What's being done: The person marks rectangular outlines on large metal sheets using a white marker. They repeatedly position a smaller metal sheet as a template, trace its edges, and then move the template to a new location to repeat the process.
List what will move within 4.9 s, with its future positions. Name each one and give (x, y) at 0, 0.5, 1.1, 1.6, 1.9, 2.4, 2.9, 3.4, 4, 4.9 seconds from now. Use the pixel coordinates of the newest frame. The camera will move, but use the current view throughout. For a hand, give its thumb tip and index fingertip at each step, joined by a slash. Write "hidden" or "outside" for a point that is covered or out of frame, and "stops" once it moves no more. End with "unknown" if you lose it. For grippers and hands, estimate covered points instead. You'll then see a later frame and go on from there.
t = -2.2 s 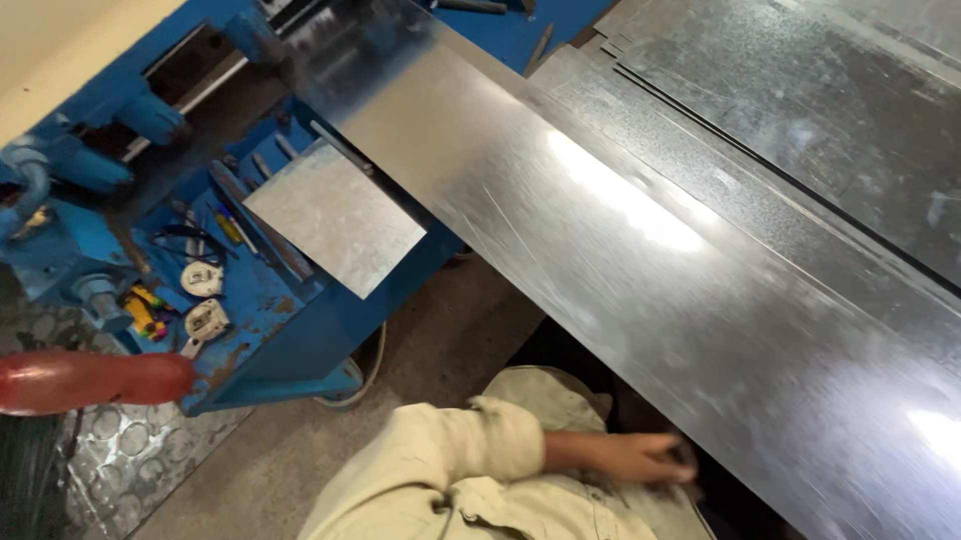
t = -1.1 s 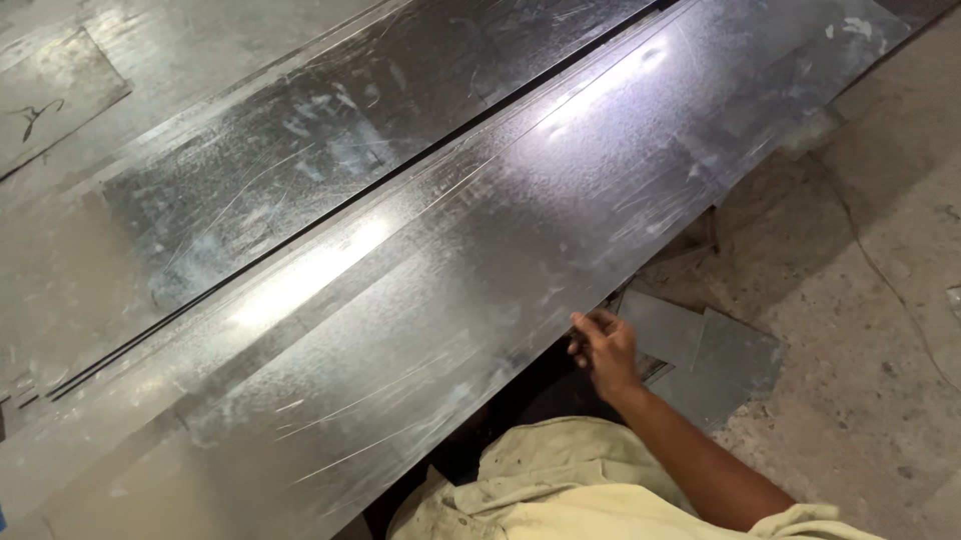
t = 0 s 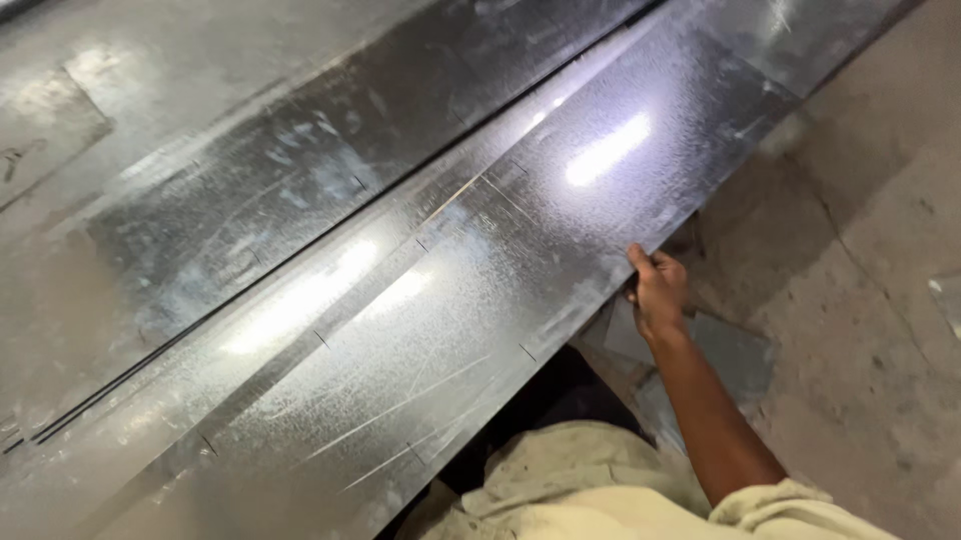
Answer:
long galvanized metal sheet: (420, 330) (415, 284) (414, 324) (372, 383) (357, 390) (410, 312) (414, 230) (414, 233) (380, 271) (409, 238)
left hand: (342, 529)/(354, 515) (329, 510)/(333, 504) (385, 478)/(376, 470) outside outside outside (320, 459)/(325, 457) (305, 412)/(302, 410) outside outside
right hand: (630, 238)/(629, 256) (629, 208)/(643, 238) (547, 286)/(558, 290) (465, 421)/(461, 399) (426, 478)/(397, 464) (409, 449)/(406, 444) (505, 265)/(502, 262) (550, 205)/(550, 185) (425, 340)/(410, 317) (346, 402)/(338, 385)

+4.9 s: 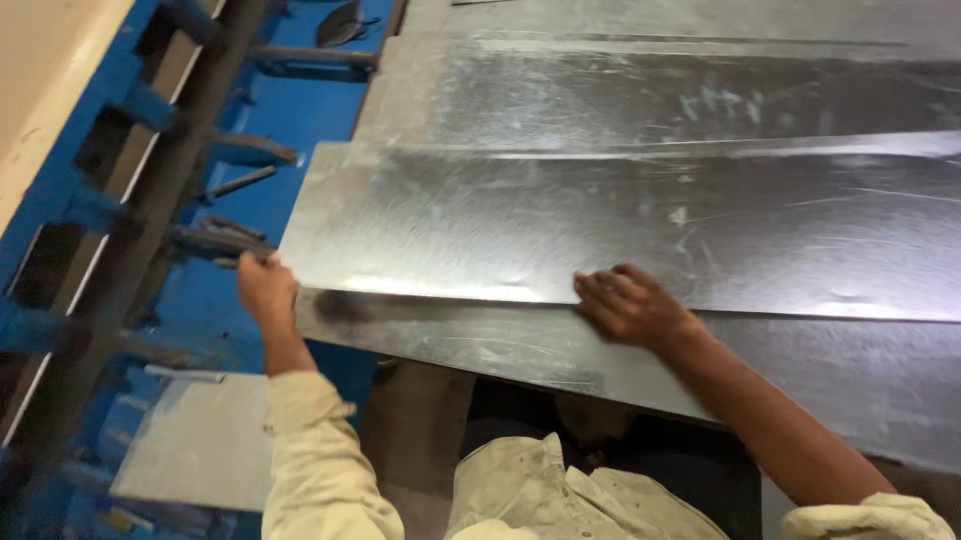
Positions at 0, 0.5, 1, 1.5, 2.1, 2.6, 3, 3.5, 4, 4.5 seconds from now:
long galvanized metal sheet: (691, 233) (674, 111) (720, 128) stops
left hand: (278, 257)/(271, 258) (307, 122)/(295, 125) (385, 223)/(362, 205) (484, 208)/(473, 199) (498, 191)/(497, 185) (519, 214)/(506, 185) (541, 226)/(517, 184) (585, 353)/(581, 316) (589, 345)/(581, 316) (420, 246)/(379, 224)
right hand: (570, 302)/(575, 286) (656, 187)/(660, 172) (826, 278)/(839, 262) (819, 359)/(841, 336) (740, 292)/(770, 257) (661, 227)/(685, 188) (664, 234)/(696, 187) (637, 367)/(641, 327) (641, 355)/(646, 323) (514, 294)/(523, 245)

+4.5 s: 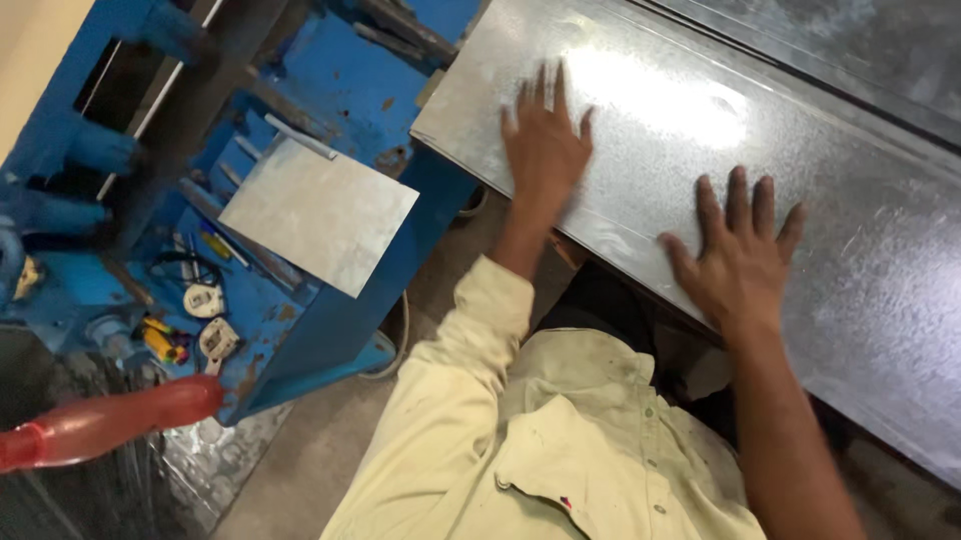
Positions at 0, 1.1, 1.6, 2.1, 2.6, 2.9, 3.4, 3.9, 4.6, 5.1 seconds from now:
long galvanized metal sheet: (736, 202) (899, 335) outside (861, 336) (801, 267) stops
small rectangular metal template: (320, 214) (320, 214) (320, 214) (320, 214) (322, 219) (308, 204) (249, 210) (524, 189) (772, 269) (776, 292)
pale grey marker pen: (300, 137) (300, 137) (300, 137) (300, 137) (300, 137) (300, 137) (300, 137) (300, 137) (293, 162) (316, 165)
left hand: (586, 120)/(554, 72) (459, 111)/(434, 114) (609, 244)/(575, 215) (391, 223)/(352, 217) (331, 285)/(328, 287) (297, 243)/(307, 229) (269, 255)/(269, 244) (447, 258)/(451, 249) (320, 160)/(270, 154) (336, 195)/(312, 190)
right hand: (678, 231)/(720, 177) (674, 311)/(712, 256) (895, 399)/(938, 375) (895, 371)/(935, 365) (772, 343)/(779, 322) (756, 311)/(756, 299) (776, 326)/(773, 310) (847, 332)/(845, 317) (648, 379)/(684, 328) (673, 337)/(675, 304)

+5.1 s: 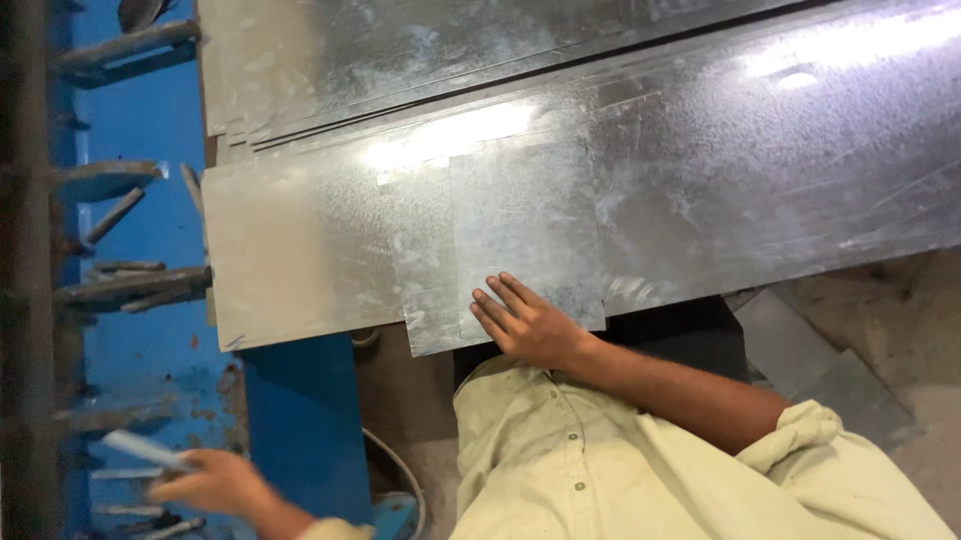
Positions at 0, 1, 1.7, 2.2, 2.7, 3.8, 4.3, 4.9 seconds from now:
small rectangular metal template: (529, 237) (631, 217) (584, 234) (584, 234) (584, 234) (595, 210) (591, 202) (570, 213)
pale grey marker pen: (147, 450) (474, 327) (605, 293) (621, 292) hidden (708, 258) (691, 257) (670, 276)
small grey marker cap: (117, 438) (479, 298) (581, 308) (512, 331) (212, 443) hidden hidden hidden
left hand: (185, 456)/(162, 471) (484, 336)/(473, 327) (572, 317)/(573, 291) (523, 343)/(506, 316) (206, 433)/(208, 444) (534, 326)/(542, 330) (500, 335)/(483, 327) (524, 343)/(497, 324)
right hand: (501, 326)/(479, 304) (603, 342)/(590, 276) (602, 300)/(592, 266) (633, 276)/(633, 289) (743, 234)/(728, 236) (657, 315)/(674, 261) (634, 311)/(663, 262) (626, 321)/(643, 278)

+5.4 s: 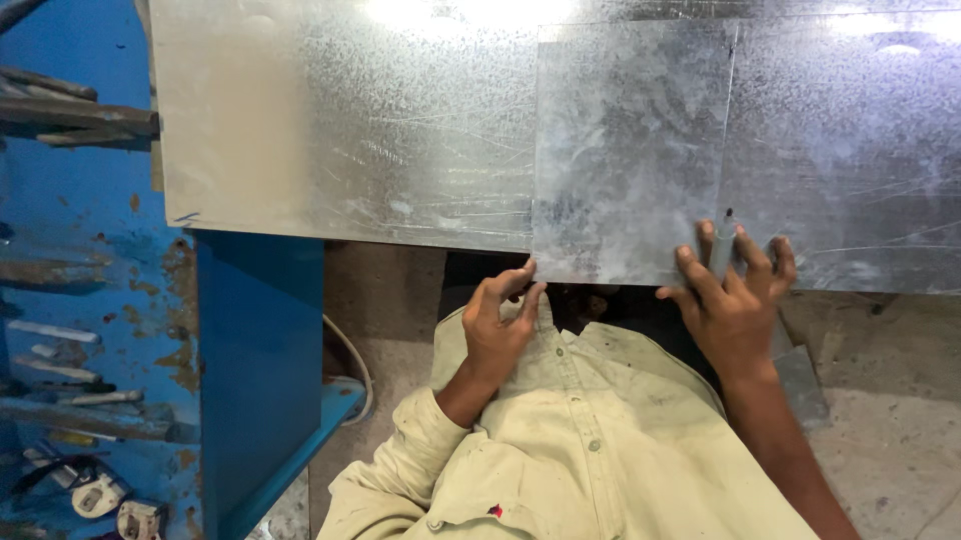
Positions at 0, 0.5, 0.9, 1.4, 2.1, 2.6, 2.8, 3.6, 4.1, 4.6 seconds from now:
pale grey marker pen: (721, 258) (721, 259) (720, 260) (728, 254) (761, 272) stops
left hand: (542, 285)/(522, 266) (542, 285)/(516, 266) (539, 283)/(509, 264) (539, 281)/(504, 262) (537, 285)/(503, 265) (538, 280)/(505, 267) (539, 279)/(508, 269) (544, 279)/(504, 263) stops
right hand: (657, 287)/(681, 253) (656, 287)/(681, 255) (656, 284)/(679, 257) (655, 285)/(684, 253) (715, 282)/(723, 283) (717, 277)/(725, 285) (717, 277)/(725, 283) (713, 282)/(717, 289) stops

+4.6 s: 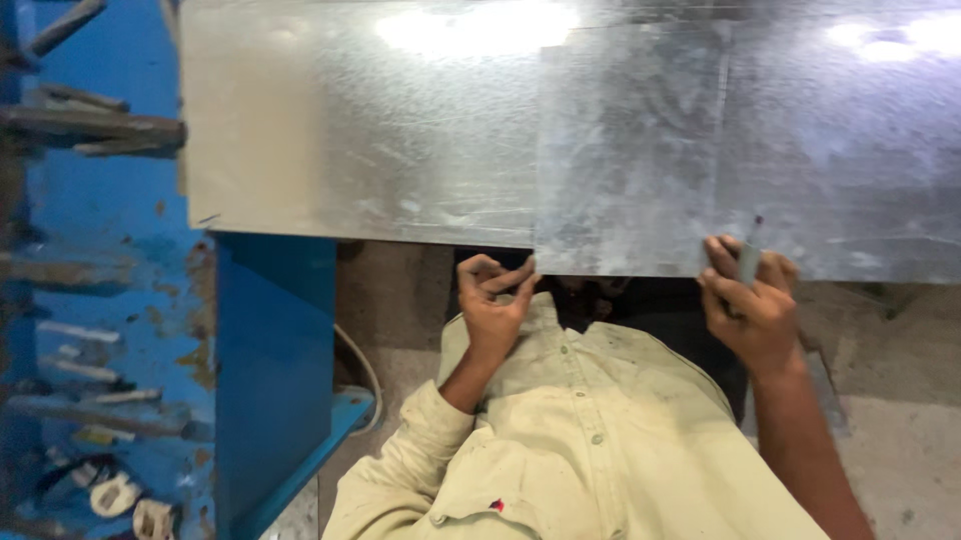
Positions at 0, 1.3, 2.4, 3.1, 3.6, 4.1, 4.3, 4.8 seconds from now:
pale grey marker pen: (749, 261) (795, 75) outside (786, 79) (755, 100) (769, 89) (757, 94) (783, 226)
left hand: (534, 275)/(496, 263) (590, 251)/(673, 185) (593, 258)/(677, 181) (649, 295)/(679, 182) (654, 284)/(677, 183) stops
right hand: (704, 271)/(707, 279) (752, 40)/(757, 55) (740, 2)/(757, 12) (757, 44)/(761, 51) (738, 64)/(746, 68) (743, 53)/(752, 50) (739, 58)/(744, 62) (759, 182)/(755, 188)

